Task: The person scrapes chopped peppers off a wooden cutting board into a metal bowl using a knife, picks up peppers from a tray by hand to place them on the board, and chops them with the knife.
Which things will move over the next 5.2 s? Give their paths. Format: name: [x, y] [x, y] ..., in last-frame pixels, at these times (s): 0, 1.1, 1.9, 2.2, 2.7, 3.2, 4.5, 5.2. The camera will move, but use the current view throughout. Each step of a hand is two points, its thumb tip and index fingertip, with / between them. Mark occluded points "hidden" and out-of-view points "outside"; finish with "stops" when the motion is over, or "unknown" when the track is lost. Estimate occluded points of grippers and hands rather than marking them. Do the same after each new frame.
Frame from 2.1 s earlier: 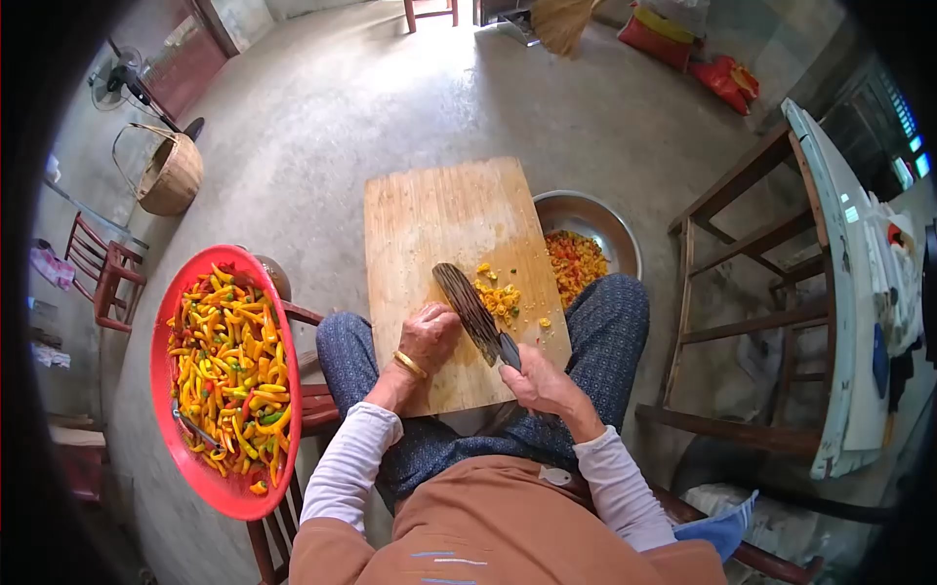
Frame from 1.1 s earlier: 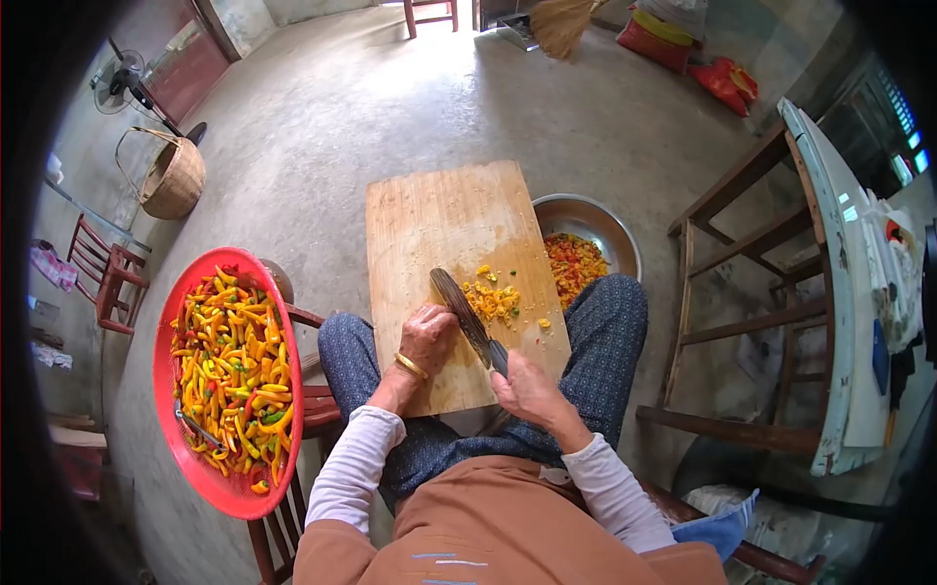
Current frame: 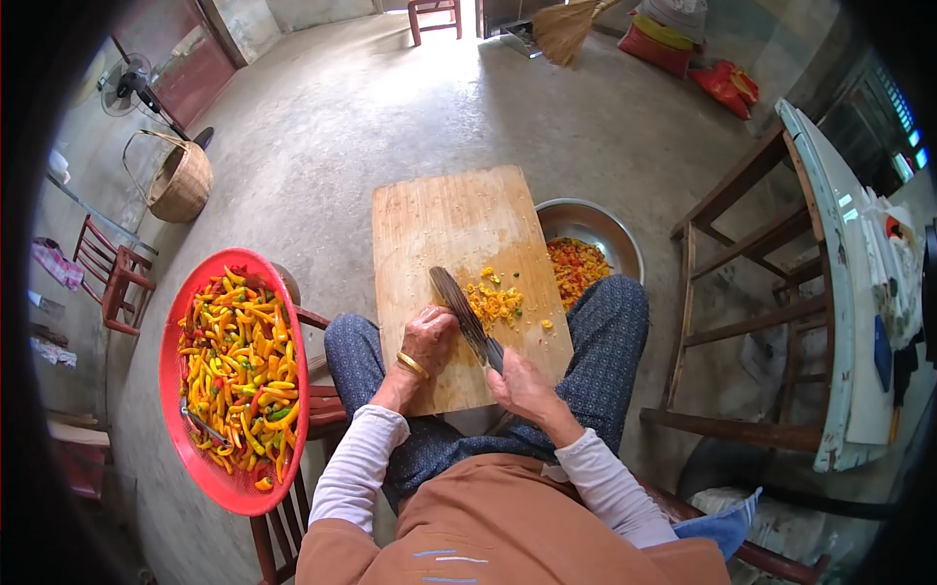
dark-bladed kitchen knife: [467, 317] [554, 275] [495, 293] [492, 290] [494, 290] [496, 290] stops
left hand: [452, 324]/[453, 326] [415, 317]/[416, 316] [331, 413]/[326, 410] [226, 378]/[219, 365] [260, 318]/[264, 304] [266, 318]/[262, 315] [258, 354]/[254, 342] [242, 342]/[240, 329]
right hand: [493, 372]/[502, 367] [557, 321]/[568, 320] [508, 347]/[518, 344] [506, 347]/[516, 342] [507, 348]/[515, 341] [510, 349]/[517, 339] [516, 345]/[520, 341] [517, 345]/[522, 337]

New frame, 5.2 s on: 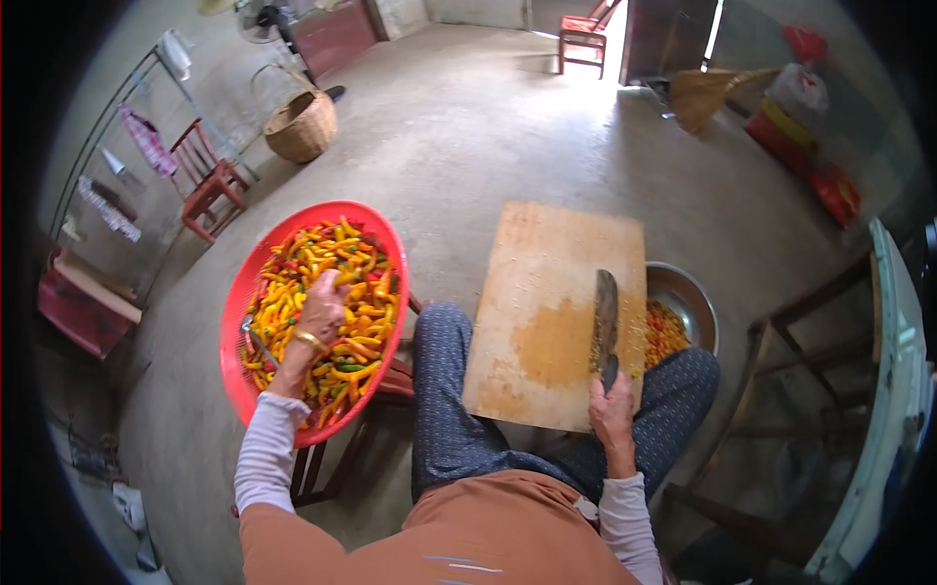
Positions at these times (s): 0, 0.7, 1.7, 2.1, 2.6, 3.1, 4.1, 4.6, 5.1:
dark-bladed kitchen knife: [605, 328] [607, 328] [608, 327] [605, 331] [581, 351] [576, 332] [580, 340] [587, 337] [573, 349]
handful of yellow peppers: [335, 288] [550, 337] [547, 338] [563, 342] stops
left hand: [340, 289]/[342, 277] [544, 347]/[544, 336] [551, 355]/[547, 324] [565, 355]/[571, 344] [568, 350]/[571, 341] [565, 347]/[570, 341] [565, 349]/[569, 346] stops
right hand: [599, 382]/[605, 376] [598, 382]/[609, 380] [598, 380]/[610, 380] [599, 384]/[609, 382] [588, 412]/[604, 408] [575, 386]/[592, 389] [579, 391]/[597, 394] [582, 392]/[599, 394] [570, 400]/[588, 403]

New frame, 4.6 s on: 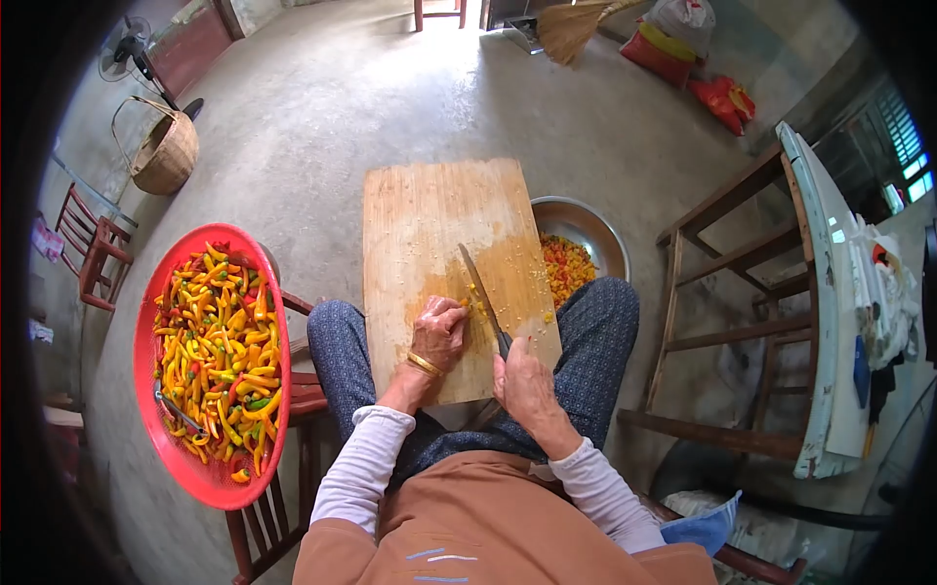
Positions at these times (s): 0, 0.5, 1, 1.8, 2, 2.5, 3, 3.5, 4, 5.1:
dark-bladed kitchen knife: [483, 298] [471, 314] [482, 310] [467, 302] [487, 313] [477, 320] [468, 307] [469, 307] [479, 306] [471, 313]
handful of yellow peppers: [461, 307] [460, 307] [457, 308] [459, 307] [459, 308] [458, 308] [452, 319] [457, 327] [453, 320] [456, 312]
left hand: [463, 317]/[465, 313] [463, 318]/[466, 313] [461, 317]/[461, 316] [461, 317]/[461, 316] [461, 318]/[461, 317] [460, 317]/[459, 318] [461, 327]/[455, 310] [474, 348]/[452, 312] [460, 332]/[452, 311] [455, 322]/[455, 319]
right hand: [494, 358]/[513, 355] [485, 370]/[504, 367] [499, 367]/[518, 364] [482, 356]/[499, 355] [503, 373]/[520, 371] [498, 378]/[517, 375] [485, 364]/[503, 361] [487, 363]/[505, 361] [501, 362]/[515, 361] [491, 372]/[509, 367]

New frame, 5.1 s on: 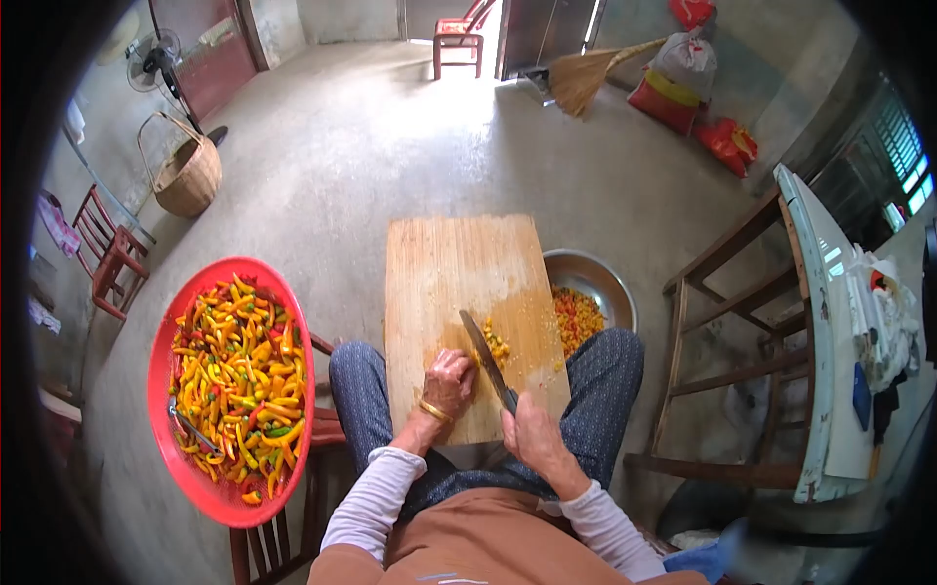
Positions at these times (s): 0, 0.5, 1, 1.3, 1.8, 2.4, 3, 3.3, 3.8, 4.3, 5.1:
dark-bladed kitchen knife: [488, 360] [473, 359] [494, 362] [488, 368] [479, 344] [486, 350] [465, 340] [478, 358] [462, 348] [477, 369] [482, 365]
right hand: [505, 414]/[521, 410] [489, 414]/[505, 408] [512, 418]/[528, 414] [505, 423]/[521, 420] [490, 395]/[507, 393] [499, 405]/[515, 403] [479, 390]/[495, 388] [497, 414]/[514, 412] [479, 402]/[496, 398] [500, 422]/[516, 417] [501, 422]/[518, 419]

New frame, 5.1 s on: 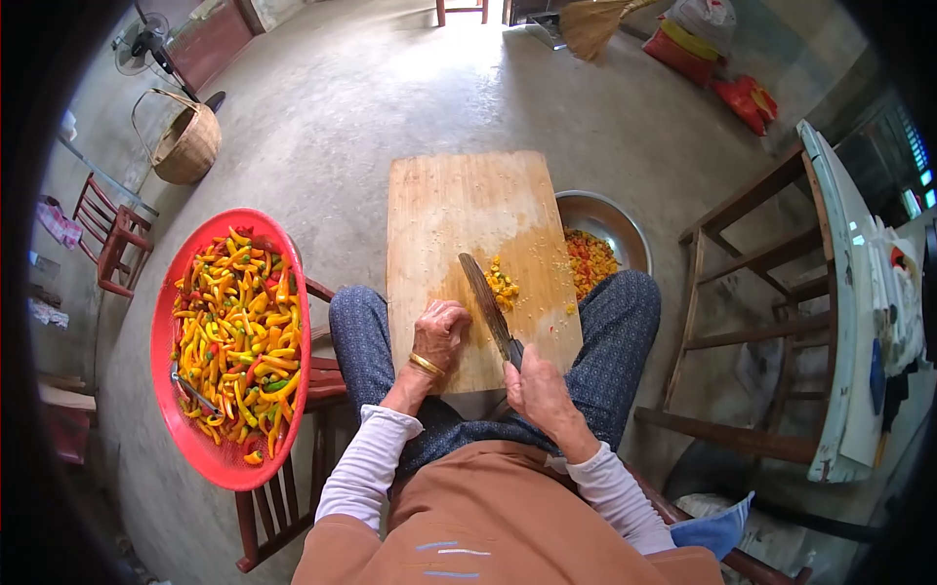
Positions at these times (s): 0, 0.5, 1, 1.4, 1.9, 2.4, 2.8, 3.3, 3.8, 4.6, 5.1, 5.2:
dark-bladed kitchen knife: [488, 306] [480, 315] [484, 301] [473, 306] [482, 307] [469, 306] [477, 301] [469, 305] [493, 295] [587, 256] [587, 242] [546, 253]
handful of yellow peppers: [496, 292] [493, 291] [497, 291] [493, 291] [497, 292] [492, 290] [495, 290] [492, 290] [495, 291] [584, 248] hidden hidden
left hand: [465, 320]/[465, 320] [463, 319]/[462, 318] [465, 321]/[462, 319] [464, 324]/[462, 319] [463, 322]/[463, 320] [459, 321]/[462, 319] [459, 322]/[461, 322] [458, 322]/[459, 321] [459, 304]/[458, 298] [405, 305]/[402, 297] [368, 338]/[366, 326] [349, 366]/[345, 352]
right hand: [508, 368]/[526, 366] [502, 372]/[520, 371] [505, 362]/[521, 358] [497, 364]/[513, 359] [504, 364]/[520, 361] [495, 358]/[511, 354] [499, 359]/[514, 354] [494, 356]/[506, 353] [513, 353]/[528, 351] [582, 298]/[594, 301] [583, 284]/[590, 287] [551, 299]/[558, 301]

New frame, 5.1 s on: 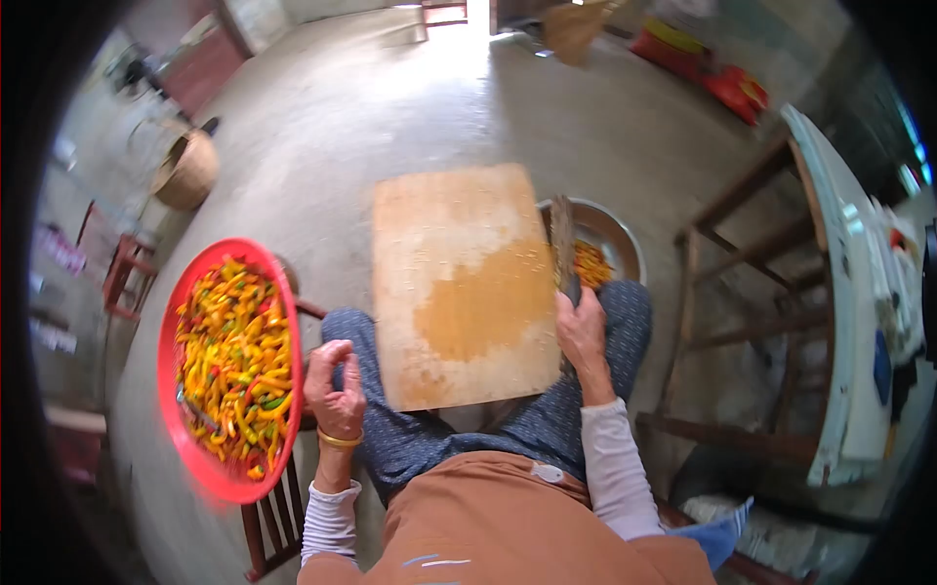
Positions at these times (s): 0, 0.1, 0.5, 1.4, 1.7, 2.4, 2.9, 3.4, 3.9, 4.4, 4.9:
dark-bladed kitchen knife: [565, 252] [523, 266] [488, 281] [498, 279] [503, 279] [500, 279] [491, 303] [489, 298] [493, 298] stops
handful of orange-yellow peppers: hidden hidden hidden [234, 324] [253, 324] [238, 316] [452, 307] [458, 321] [458, 318] [454, 319] [465, 311]
left hand: [350, 358]/[347, 347] [332, 385]/[326, 371] [237, 370]/[225, 357] [239, 330]/[237, 318] [264, 330]/[252, 321] [248, 325]/[239, 297] [451, 323]/[443, 292] [455, 346]/[445, 305] [456, 338]/[461, 308] [463, 336]/[446, 316] [455, 326]/[466, 311]
right hand: [562, 295]/[571, 297] [529, 312]/[539, 313] [498, 330]/[510, 329] [508, 330]/[517, 327] [512, 328]/[519, 330] [509, 328]/[519, 325] [501, 354]/[512, 352] [498, 351]/[511, 348] [504, 349]/[517, 348] [505, 349]/[517, 349] [510, 356]/[522, 354]

